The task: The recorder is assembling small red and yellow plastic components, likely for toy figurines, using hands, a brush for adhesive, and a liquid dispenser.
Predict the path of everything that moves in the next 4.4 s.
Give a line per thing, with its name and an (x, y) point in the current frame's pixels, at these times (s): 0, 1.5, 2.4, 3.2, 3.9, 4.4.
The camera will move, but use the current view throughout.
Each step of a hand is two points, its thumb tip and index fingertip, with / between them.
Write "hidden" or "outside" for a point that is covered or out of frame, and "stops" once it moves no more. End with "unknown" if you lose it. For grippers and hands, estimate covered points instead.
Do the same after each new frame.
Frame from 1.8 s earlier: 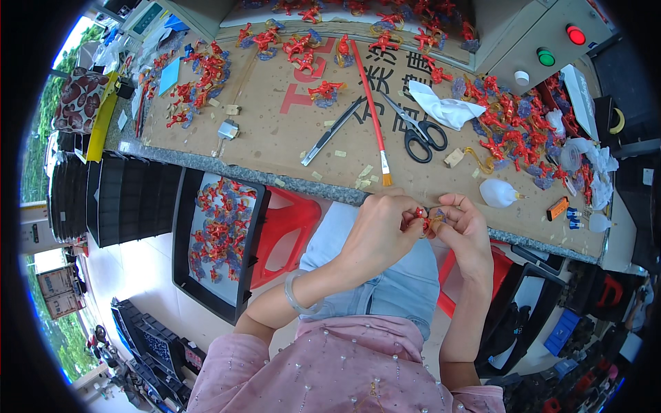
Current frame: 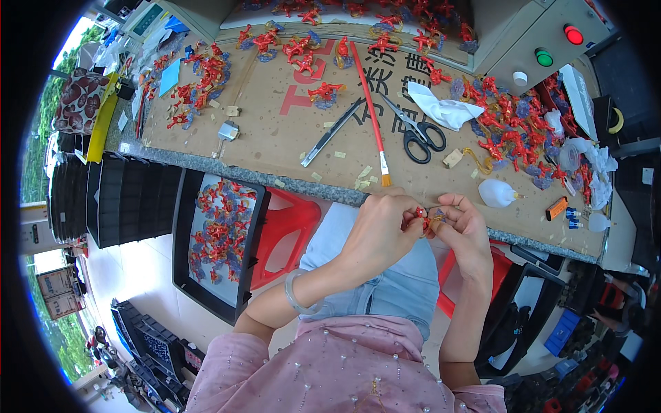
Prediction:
red figurine with yellow and blue base: (428, 218) (427, 218) (427, 218) (431, 221) (428, 231) (424, 239)
left hand: (417, 222)/(418, 213) (417, 222)/(419, 213) (417, 221)/(417, 213) (423, 225)/(425, 213) (417, 238)/(423, 224) (415, 246)/(422, 232)
right hand: (434, 228)/(439, 199) (433, 226)/(439, 199) (433, 226)/(439, 199) (434, 227)/(444, 204) (431, 239)/(441, 213) (427, 247)/(438, 218)

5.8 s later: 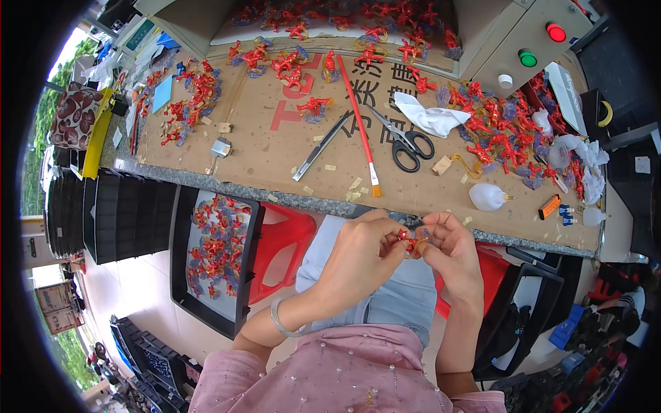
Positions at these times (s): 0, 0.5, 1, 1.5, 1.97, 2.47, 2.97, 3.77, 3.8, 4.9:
red figurine with yellow and blue base: (411, 241) (410, 232) (409, 233) (406, 229) (406, 236) (279, 234) hidden hidden hidden hidden
left hand: (402, 246)/(406, 234) (395, 235)/(401, 209) (390, 230)/(397, 208) (389, 223)/(394, 204) (388, 218)/(387, 214) (261, 219)/(258, 223) (191, 188)/(190, 185) outside outside (394, 257)/(391, 245)
right hand: (418, 246)/(425, 222) (420, 241)/(428, 218) (422, 249)/(426, 218) (422, 242)/(416, 219) (429, 231)/(396, 238) (403, 240)/(375, 269) (370, 247)/(357, 262) (369, 257)/(353, 266) (369, 258)/(353, 267) (415, 226)/(405, 226)

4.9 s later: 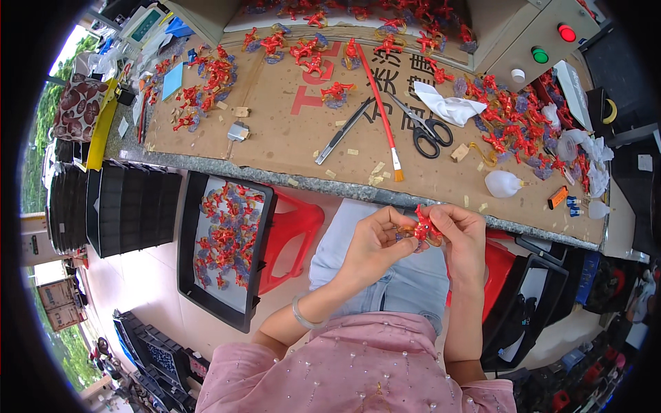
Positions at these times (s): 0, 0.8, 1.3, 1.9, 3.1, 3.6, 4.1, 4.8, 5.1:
red figurine with yellow and blue base: (422, 226) (423, 224) (420, 224) (419, 225) (364, 202) (393, 195) (395, 197) (381, 200) (398, 211)
red-handled paintbrush: (382, 112) (382, 112) (382, 112) (382, 112) (380, 106) (495, 208) (512, 210) (404, 117) (397, 123)
left hand: (415, 241)/(411, 228) (413, 230)/(414, 207) (416, 234)/(410, 203) (417, 236)/(406, 206) (358, 209)/(372, 198) (386, 206)/(394, 191) (392, 207)/(400, 194) (373, 208)/(389, 203) (390, 216)/(408, 220)
right hand: (435, 210)/(425, 210) (438, 219)/(433, 211) (432, 219)/(427, 215) (434, 218)/(428, 218) (390, 136)/(403, 119) (444, 202)/(455, 194) (437, 204)/(448, 195) (416, 150)/(421, 135) (405, 187)/(401, 200)

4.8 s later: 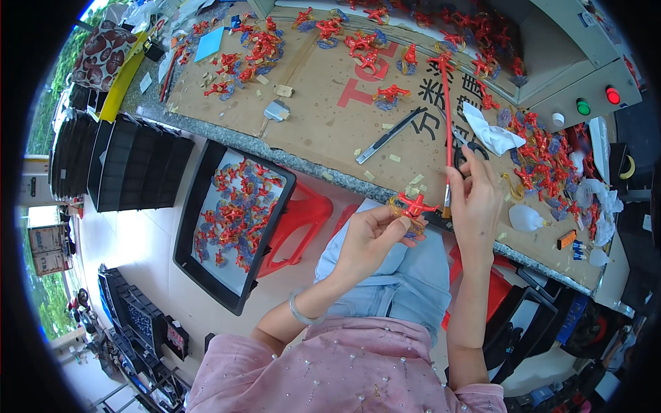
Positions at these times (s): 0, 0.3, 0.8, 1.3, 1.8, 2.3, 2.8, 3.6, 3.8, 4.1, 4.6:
red figurine with yellow and blue base: (413, 212) (428, 226) (433, 230) (434, 236) (447, 243) (451, 244) (459, 250) (453, 262) stops
white squeeze bottle with yellow nozzle: (526, 218) (526, 218) (526, 218) (526, 218) (526, 218) (526, 218) (520, 217) (517, 283) (514, 288) (513, 286) (510, 292)
left hand: (404, 218)/(419, 216) (420, 229)/(434, 236) (417, 227)/(436, 243) (419, 230)/(436, 247) (442, 246)/(437, 210) (452, 257)/(454, 209) (457, 267)/(467, 223) (449, 281)/(466, 235) stops
right hand: (455, 170)/(461, 156) (439, 204)/(432, 215) (454, 207)/(443, 210) (449, 215)/(436, 211) (452, 222)/(442, 217) (476, 222)/(471, 215) (509, 220)/(531, 208) (511, 291)/(516, 265) (503, 297)/(513, 269) (498, 297)/(510, 268) (485, 299)/(511, 272)

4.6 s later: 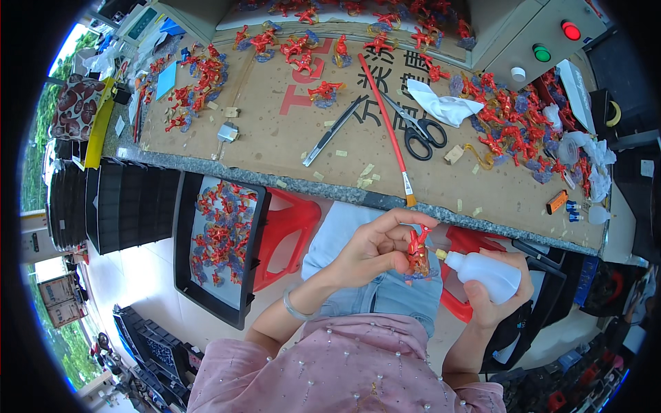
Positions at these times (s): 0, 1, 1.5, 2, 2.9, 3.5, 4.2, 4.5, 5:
red figurine with yellow and blue base: (418, 252) (421, 251) (417, 239) (416, 236) (410, 255) (413, 256) stops
white squeeze bottle with yellow nozzle: (486, 275) (486, 279) (512, 251) (500, 187) stops
left hand: (410, 270)/(427, 219) (419, 270)/(429, 219) (417, 254)/(426, 205) (417, 243)/(415, 195) (402, 258)/(425, 211) (405, 258)/(432, 221) (410, 260)/(431, 222) (413, 261)/(436, 220) (421, 262)/(437, 217)
right hand: (461, 285)/(487, 251) (461, 285)/(488, 256) (517, 261)/(515, 229) (488, 192)/(503, 172) (430, 254)/(436, 247) stops

